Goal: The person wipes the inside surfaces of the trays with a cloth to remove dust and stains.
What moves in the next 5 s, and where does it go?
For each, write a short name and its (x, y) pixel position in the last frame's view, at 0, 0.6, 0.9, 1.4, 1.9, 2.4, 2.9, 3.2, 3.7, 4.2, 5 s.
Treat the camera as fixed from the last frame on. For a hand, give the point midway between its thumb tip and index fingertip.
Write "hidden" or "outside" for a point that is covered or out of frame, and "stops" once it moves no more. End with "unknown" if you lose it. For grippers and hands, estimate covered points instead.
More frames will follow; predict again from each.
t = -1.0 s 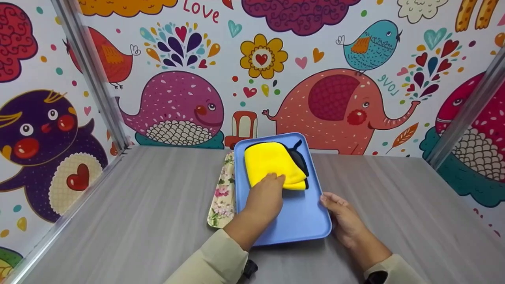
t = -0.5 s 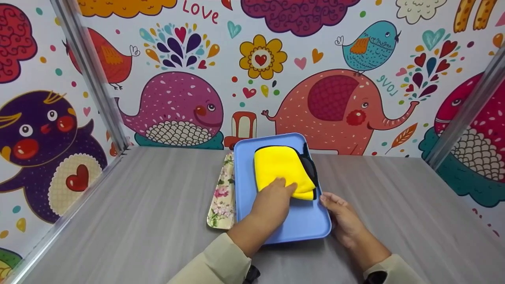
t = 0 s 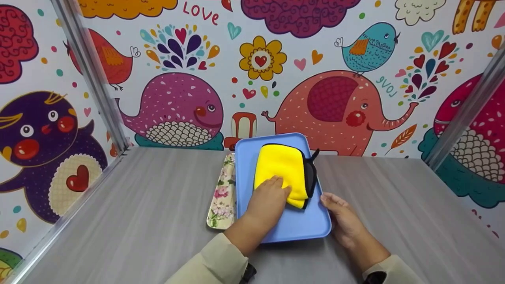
blue plastic tray: (281, 189) (283, 188) (283, 188) (284, 186) (284, 185) (284, 185) (284, 184) (285, 183) (286, 183) (287, 182) (290, 180)
yellow cloth with black trim: (285, 174) (269, 168) (262, 166) (265, 166) (279, 172) (291, 180) (294, 184) (289, 181) (276, 173) (268, 169) (278, 175)
left hand: (286, 197) (271, 190) (265, 190) (274, 189) (287, 197) (297, 205) (296, 209) (290, 205) (279, 197) (272, 192) (285, 200)
right hand: (317, 200) (318, 200) (318, 200) (320, 200) (319, 199) (321, 199) (321, 199) (323, 198) (323, 199) (325, 199) (328, 197)

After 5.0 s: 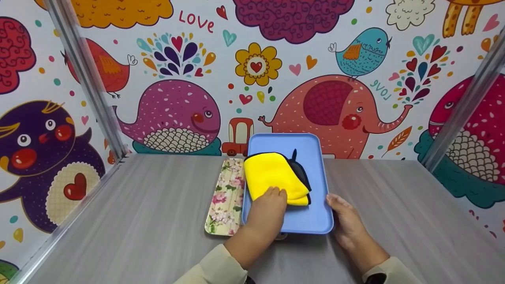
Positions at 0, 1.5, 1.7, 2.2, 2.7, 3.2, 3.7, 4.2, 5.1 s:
blue plastic tray: (287, 184) (293, 181) (295, 180) (299, 178) (303, 176) (304, 177) (311, 177) (327, 183) (325, 193)
yellow cloth with black trim: (275, 179) (285, 186) (279, 183) (277, 184) (284, 190) (295, 197) (301, 201) (324, 217) (290, 198)
left hand: (283, 204) (285, 218) (280, 212) (280, 214) (288, 221) (298, 226) (301, 224) (308, 214) (274, 185)
right hand: (326, 200) (331, 199) (332, 199) (335, 198) (337, 196) (340, 196) (349, 194) (363, 194) (361, 207)

